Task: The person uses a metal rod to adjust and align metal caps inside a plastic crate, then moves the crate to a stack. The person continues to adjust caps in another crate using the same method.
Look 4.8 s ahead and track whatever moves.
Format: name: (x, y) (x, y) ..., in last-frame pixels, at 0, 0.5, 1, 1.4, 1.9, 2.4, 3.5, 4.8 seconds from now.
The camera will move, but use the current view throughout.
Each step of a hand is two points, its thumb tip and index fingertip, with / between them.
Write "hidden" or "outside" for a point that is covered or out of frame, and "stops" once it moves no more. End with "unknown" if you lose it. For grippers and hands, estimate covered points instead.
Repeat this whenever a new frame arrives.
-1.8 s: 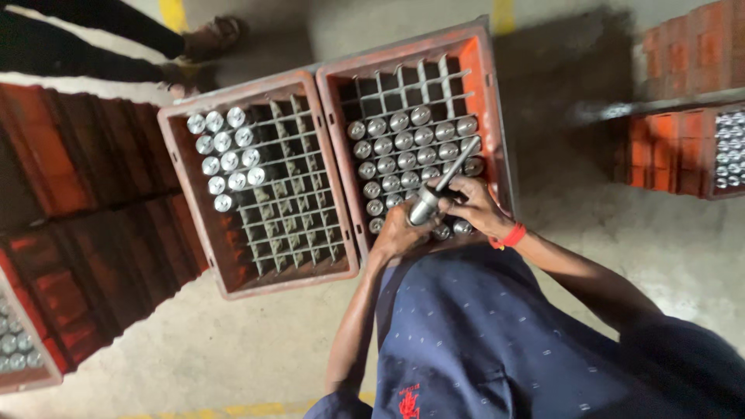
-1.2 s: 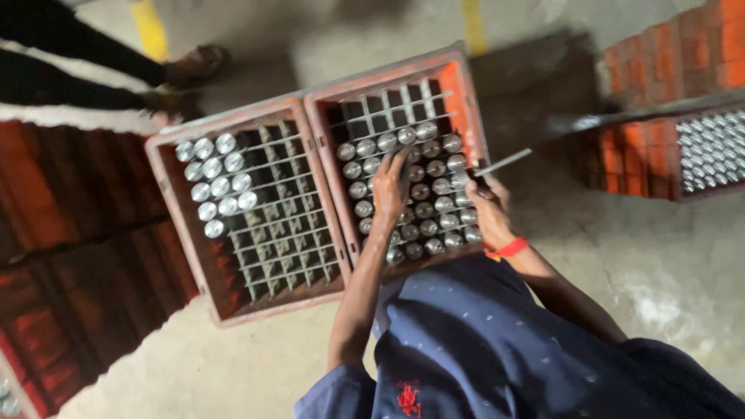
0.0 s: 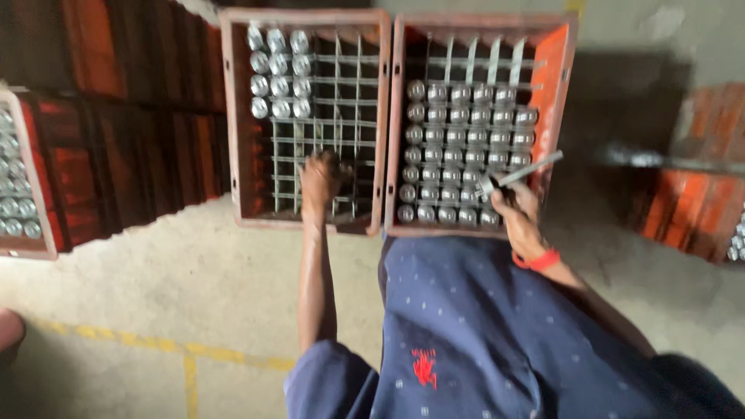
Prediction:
metal rod tool with round head: (519, 173) (510, 181) (515, 166) (509, 157) (501, 174) (594, 140) (539, 162) (565, 134)
shiny metal cylindrical cap: (329, 165) (336, 175) (420, 197) (442, 193) (454, 192) (485, 120) (531, 94) (531, 94)
shiny metal cylindrical cap: (302, 108) (302, 108) (302, 108) (302, 108) (302, 108) (302, 108) (302, 108) (424, 92)
left hand: (353, 173)/(335, 150) (341, 186)/(329, 165) (443, 214)/(423, 192) (457, 195)/(444, 187) (451, 207)/(446, 181) (493, 130)/(482, 99) (311, 108)/(284, 91) (408, 109)/(410, 73)
right hand: (491, 194)/(492, 178) (484, 201)/(484, 186) (483, 191)/(485, 171) (475, 185)/(476, 165) (469, 201)/(473, 178) (551, 150)/(552, 139) (508, 180)/(510, 165) (525, 145)/(525, 135)

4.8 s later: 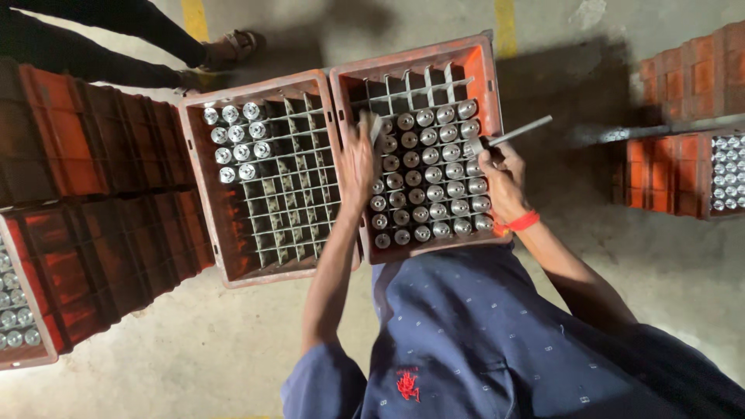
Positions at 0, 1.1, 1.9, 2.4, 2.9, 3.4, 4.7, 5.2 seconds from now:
metal rod tool with round head: (509, 136) (478, 182) (463, 160) (485, 161) (477, 167) (437, 168) (493, 168) (473, 184)
shiny metal cylindrical cap: (375, 127) (358, 109) stops
shiny metal cylindrical cap: (247, 171) (246, 199) (408, 196) (356, 87) stops
shiny metal cylindrical cap: (227, 175) (227, 175) (227, 175) (227, 175) (226, 176) (365, 198) (380, 108) (380, 108)
shiny metal cylindrical cap: (262, 149) (262, 149) (262, 149) (262, 149) (262, 149) (262, 149) (261, 151) (251, 184)
left hand: (366, 145)/(359, 113) (272, 186)/(256, 182) (423, 204)/(408, 182) (357, 130)/(358, 114) (222, 173)/(206, 159) (369, 203)/(364, 185) (275, 146)/(257, 139) (276, 181)/(251, 175)
right hand: (476, 153)/(474, 144) (459, 207)/(456, 192) (445, 177)/(442, 166) (462, 182)/(459, 172) (458, 191)/(456, 177) (420, 200)/(416, 183) (466, 188)/(464, 178) (453, 209)/(451, 195)

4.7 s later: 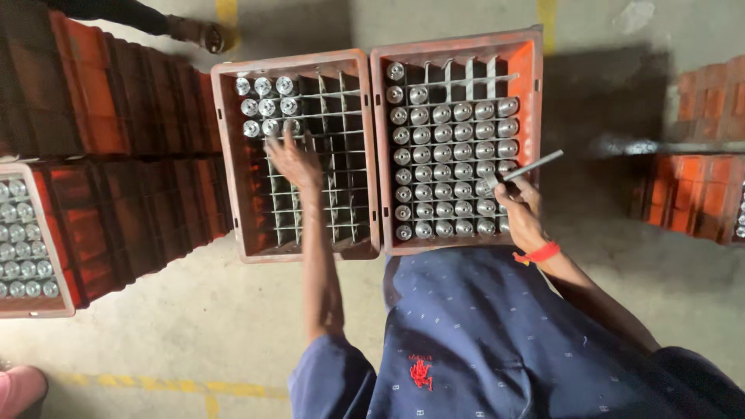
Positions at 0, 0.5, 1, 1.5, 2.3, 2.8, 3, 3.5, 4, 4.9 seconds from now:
metal rod tool with round head: (524, 170) (501, 184) (471, 185) (548, 143) (511, 166) (466, 166) (471, 164) (479, 165) (529, 137) (514, 171)
shiny metal cylindrical cap: (291, 127) (281, 160) (436, 213) (416, 94) (418, 72) stops
shiny metal cylindrical cap: (271, 127) (271, 127) (271, 127) (271, 127) (271, 128) (388, 182) (425, 201) (446, 196) (441, 91) (440, 92)
left hand: (304, 124)/(287, 114) (305, 159)/(279, 151) (445, 222)/(437, 209) (416, 109)/(409, 75) (288, 123)/(262, 113) (402, 188)/(395, 183) (435, 206)/(424, 195) (454, 210)/(444, 191) (418, 110)/(435, 78) (236, 131)/(223, 129)
right hand: (494, 187)/(493, 177) (478, 207)/(476, 192) (451, 215)/(449, 193) (512, 156)/(510, 150) (485, 187)/(484, 174) (445, 196)/(443, 179) (446, 195)/(447, 175) (460, 196)/(456, 177) (500, 154)/(500, 144) (487, 191)/(486, 181)

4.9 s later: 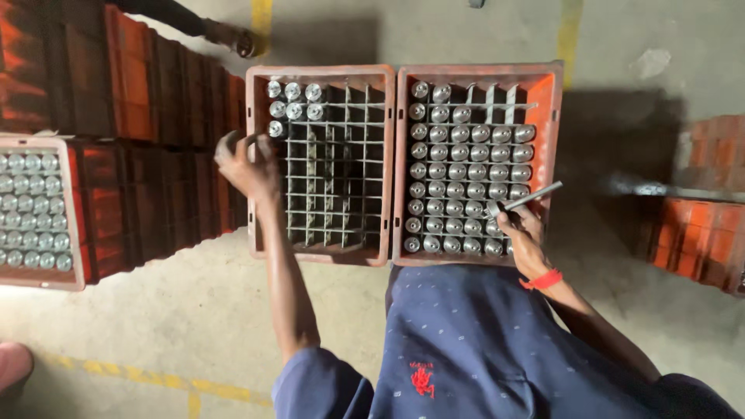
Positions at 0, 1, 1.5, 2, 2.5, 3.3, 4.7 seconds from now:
metal rod tool with round head: (525, 199) (481, 180) (498, 186) (538, 182) (526, 187) (485, 202) (539, 196)
shiny metal cylindrical cap: (276, 129) (422, 209) (448, 217) (463, 94) stops
shiny metal cylindrical cap: (314, 112) (314, 112) (314, 112) (314, 112) (314, 112) (447, 223) (482, 115)
left hand: (263, 131)/(251, 129) (427, 214)/(424, 205) (464, 233)/(457, 214) (437, 124)/(446, 103) (328, 101)/(301, 92) (457, 233)/(449, 218) (325, 91)/(298, 77)
right hand: (497, 215)/(496, 205) (456, 211)/(456, 194) (478, 209)/(476, 193) (508, 194)/(511, 182) (496, 204)/(498, 189) (463, 226)/(463, 205) (510, 209)/(514, 194)

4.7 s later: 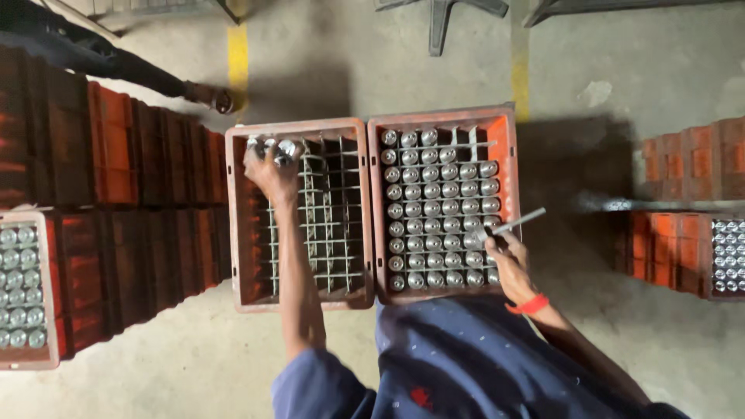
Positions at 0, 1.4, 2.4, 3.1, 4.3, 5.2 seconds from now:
metal rod tool with round head: (510, 225) (517, 214) (511, 237) (467, 234) (530, 223) (457, 228)
shiny metal cylindrical cap: (286, 148) (448, 138) stops
shiny metal cylindrical cap: (274, 167) (274, 167) (260, 201) (428, 254) (468, 156) (468, 156)
shiny metal cylindrical cap: (257, 166) (257, 166) (257, 166) (257, 166) (257, 166) (363, 233)
left hand: (301, 145)/(275, 134) (440, 160)/(455, 133) (280, 193)/(259, 188) (420, 264)/(412, 247) (311, 180)/(309, 158) (387, 231)/(379, 230)
right hand: (485, 240)/(487, 225) (492, 224)/(490, 215) (486, 252)/(486, 238) (439, 254)/(443, 239) (500, 234)/(501, 223) (440, 254)/(438, 237)

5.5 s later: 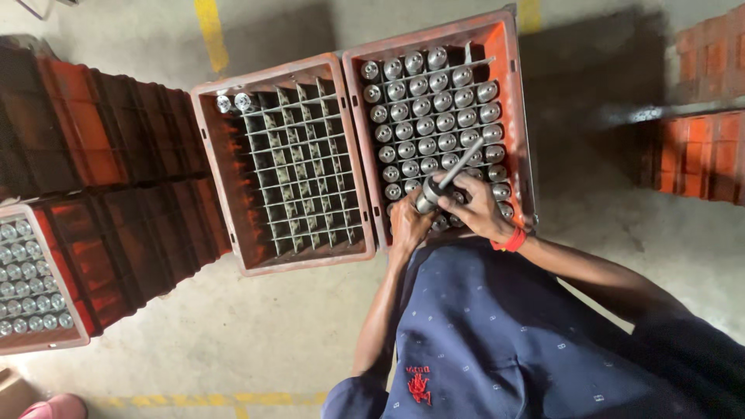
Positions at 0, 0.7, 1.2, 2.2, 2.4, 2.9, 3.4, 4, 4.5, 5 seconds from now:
metal rod tool with round head: (455, 168) (534, 133) (523, 152) (473, 167) (476, 183) (559, 142) (541, 169) (529, 173) (460, 167) (557, 132)
shiny metal cylindrical cap: (427, 200) (457, 57) (462, 52) stops
shiny metal cylindrical cap: (243, 101) (243, 101) (246, 102) (434, 201) (447, 211) (480, 76) (488, 69) stops
shiny metal cylindrical cap: (223, 104) (223, 104) (223, 104) (223, 104) (223, 104) (223, 104) (223, 104) (206, 156) (428, 204) (440, 141)
left hand: (441, 209)/(429, 194) (454, 70)/(460, 33) (259, 96)/(219, 85) (447, 210)/(435, 193) (459, 226)/(450, 204) (481, 92)/(484, 55) (267, 105)/(219, 94) (222, 151)/(198, 153) (434, 212)/(425, 203) (454, 149)/(431, 122)
right hand: (439, 201)/(436, 180) (503, 144)/(503, 136) (495, 168)/(496, 154) (450, 203)/(447, 181) (459, 216)/(454, 194) (523, 156)/(526, 145) (509, 189)/(512, 171) (500, 192)/(499, 177) (440, 202)/(437, 182) (521, 145)/(519, 142)

